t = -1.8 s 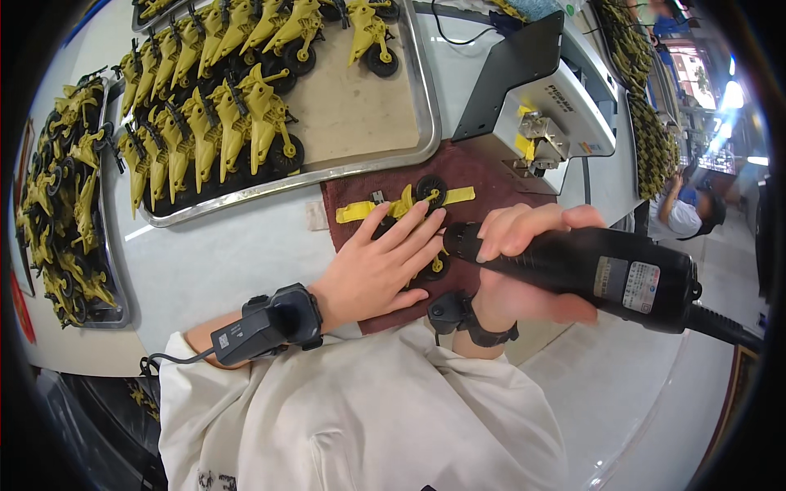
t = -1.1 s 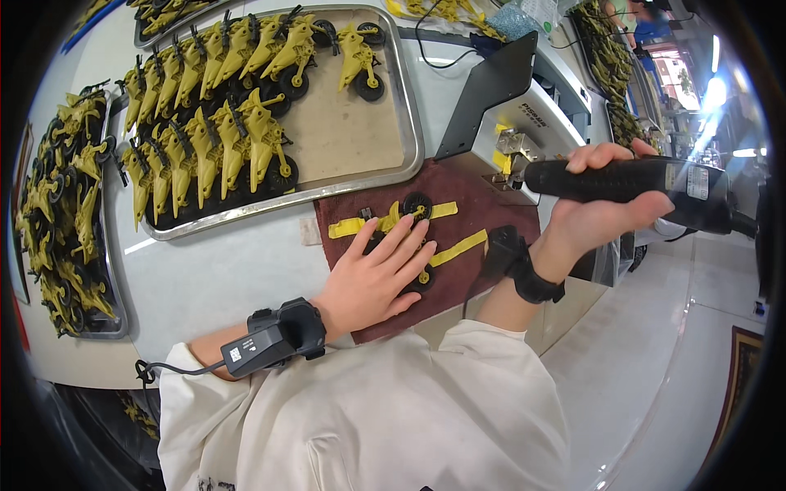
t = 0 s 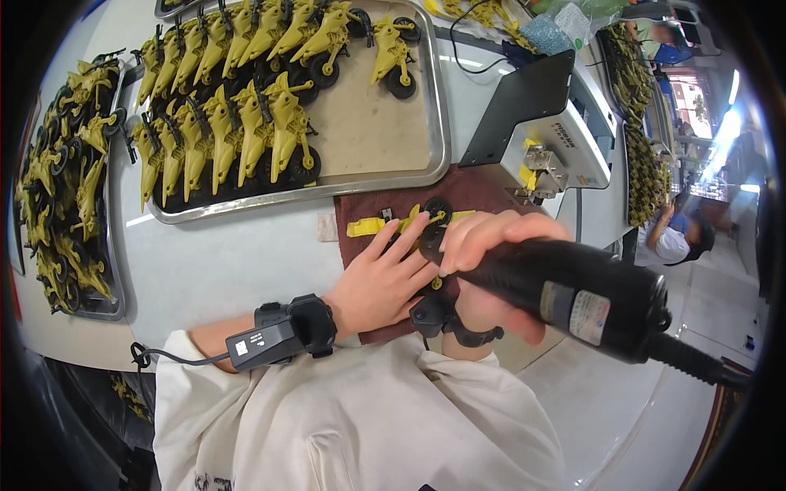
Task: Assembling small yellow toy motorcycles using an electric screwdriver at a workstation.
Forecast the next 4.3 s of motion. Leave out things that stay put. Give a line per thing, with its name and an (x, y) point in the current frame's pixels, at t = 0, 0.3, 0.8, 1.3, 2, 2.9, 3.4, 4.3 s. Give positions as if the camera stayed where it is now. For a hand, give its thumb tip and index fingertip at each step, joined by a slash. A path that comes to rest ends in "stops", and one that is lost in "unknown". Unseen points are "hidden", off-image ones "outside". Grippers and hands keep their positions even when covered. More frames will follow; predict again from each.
black electric screwdriver: (553, 285) (664, 271) (598, 266) (571, 233) (638, 239) (556, 347) (556, 342) (559, 336)
left hand: (420, 298)/(432, 262) (426, 301)/(449, 256) (422, 293)/(448, 252) (417, 297)/(451, 253) (424, 298)/(449, 246) unknown
right hand: (532, 364)/(517, 217) (695, 355)/(699, 232) (625, 358)/(617, 206) (593, 292)/(555, 174) (675, 295)/(651, 190) (554, 414)/(576, 303) (541, 403)/(560, 299) (573, 398)/(582, 287)

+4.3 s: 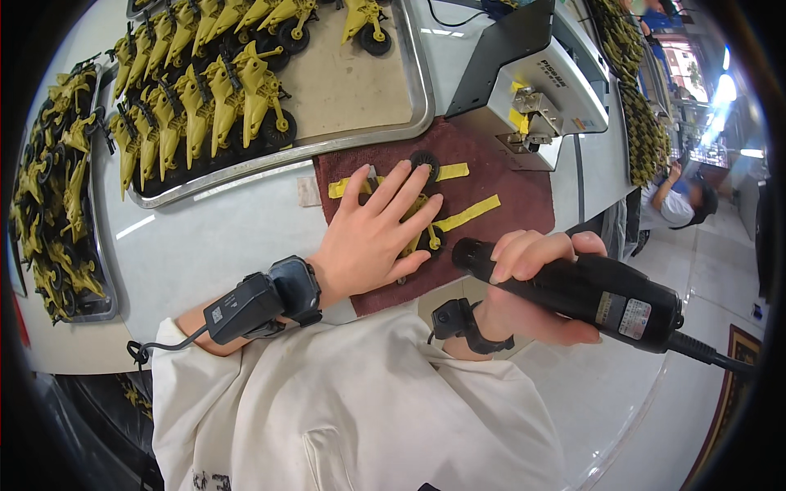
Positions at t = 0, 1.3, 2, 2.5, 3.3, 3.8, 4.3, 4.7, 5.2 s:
black electric screwdriver: (571, 288) (550, 309) (555, 287) (658, 187) (533, 328) (532, 323) (552, 306) (562, 299) (564, 299)
left hand: (422, 254)/(438, 200) (425, 243)/(434, 200) (425, 242)/(437, 199) (425, 255)/(441, 196) (407, 263)/(434, 190) (412, 260)/(433, 189) (420, 268)/(439, 206) (417, 264)/(410, 245) (415, 261)/(407, 249)
right hand: (592, 361)/(591, 230) (521, 380)/(577, 257) (561, 352)/(584, 235) (722, 246)/(706, 153) (507, 403)/(553, 284) (519, 396)/(543, 266) (592, 379)/(603, 262) (613, 367)/(615, 255) (618, 361)/(617, 255)

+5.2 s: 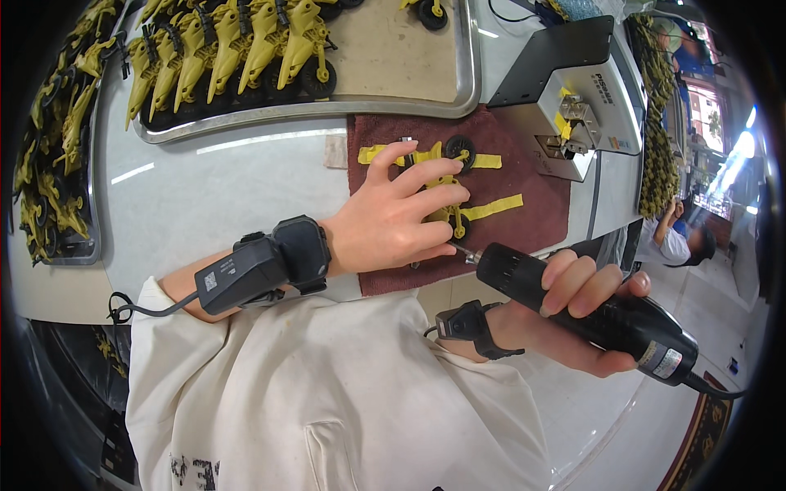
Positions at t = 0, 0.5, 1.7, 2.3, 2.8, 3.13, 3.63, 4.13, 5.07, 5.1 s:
black electric screwdriver: (587, 309) (588, 307) (564, 338) (570, 318) (614, 246) (598, 221) (590, 226) (592, 239) (600, 261) (596, 263)
yellow toy motorcycle: (436, 194) (437, 195) (431, 196) (433, 193) (437, 204) (431, 200) (70, 208) (70, 208) hidden hidden
yellow toy motorcycle: (426, 9) (426, 9) (426, 9) (426, 9) (426, 9) (426, 9) (426, 9) (426, 9) outside outside
left hand: (434, 248)/(430, 233) (440, 257)/(441, 233) (419, 250)/(465, 193) (426, 247)/(466, 192) (421, 266)/(461, 197) (421, 261)/(465, 192) (94, 215)/(48, 218) (92, 239)/(68, 209) (409, 19)/outside (405, 16)/outside
right hand: (628, 378)/(644, 275) (630, 376)/(645, 273) (517, 404)/(593, 279) (568, 367)/(579, 253) (643, 240)/(640, 223) (607, 193)/(616, 180) (597, 204)/(615, 190) (599, 216)/(617, 199) (591, 237)/(615, 219) (591, 234)/(616, 218)

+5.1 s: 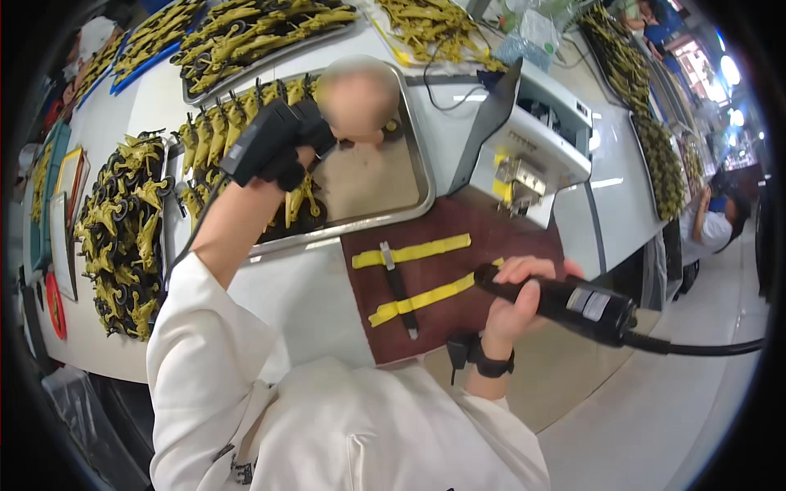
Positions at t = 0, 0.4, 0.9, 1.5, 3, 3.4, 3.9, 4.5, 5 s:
black electric screwdriver: (555, 300) (562, 282) (639, 248) (547, 305) (508, 298) (506, 285) (641, 253) (562, 272) (526, 274)
yellow toy motorcycle: (378, 113) (442, 216) (412, 276) stops
left hand: (370, 139)/(392, 97) (420, 243)/(449, 187) (426, 324)/(440, 266) (423, 328)/(438, 283) (423, 325)/(432, 288) (423, 326)/(433, 287) unknown
right hand: (534, 277)/(573, 251) (544, 258)/(576, 235) (679, 293)/(665, 191) (575, 381)/(575, 236) (520, 386)/(536, 228) (534, 362)/(527, 218) (677, 348)/(692, 207) (608, 337)/(584, 202) unknown

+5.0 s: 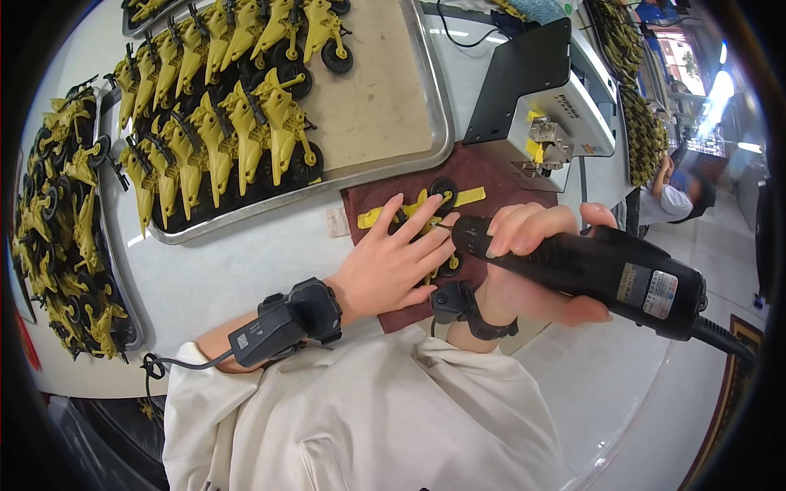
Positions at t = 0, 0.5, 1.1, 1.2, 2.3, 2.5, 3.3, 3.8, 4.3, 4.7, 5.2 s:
black electric screwdriver: (594, 263) (567, 267) (659, 240) (664, 237) (594, 224) (581, 202) (582, 201) (589, 186) (709, 188) (707, 205) (693, 219)
left hand: (430, 288)/(443, 246) (426, 283)/(439, 251) (434, 287)/(456, 238) stops

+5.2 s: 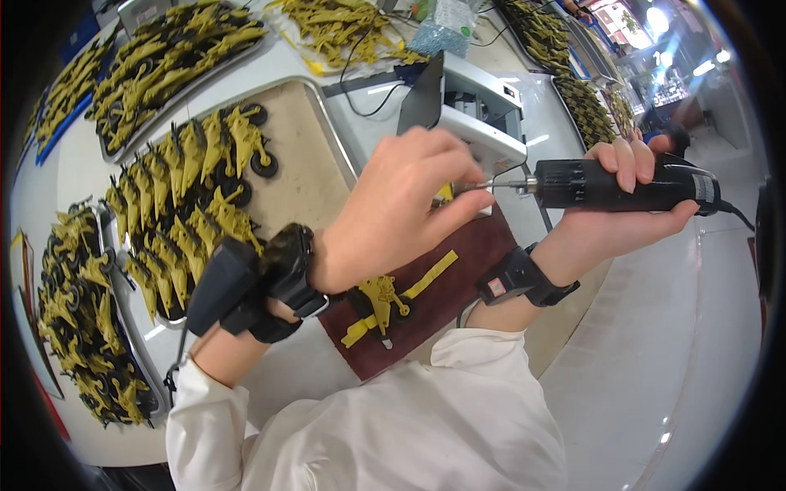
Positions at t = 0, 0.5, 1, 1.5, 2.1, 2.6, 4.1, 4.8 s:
black electric screwdriver: (624, 187) (654, 181) (659, 194) (654, 209) (654, 207) (646, 205) (615, 239) (569, 259)
left hand: (475, 199)/(472, 170) (510, 113)/(511, 97) (570, 149)/(577, 164) (558, 157)/(554, 167) (557, 157)/(556, 165) (507, 124)/(507, 124) outside/(362, 457) outside
right hand: (696, 210)/(667, 147) (704, 221)/(686, 166) (707, 248)/(697, 181) (700, 264)/(691, 185) (697, 254)/(684, 186) (689, 246)/(676, 186) (671, 278)/(651, 206) (626, 277)/(595, 212)

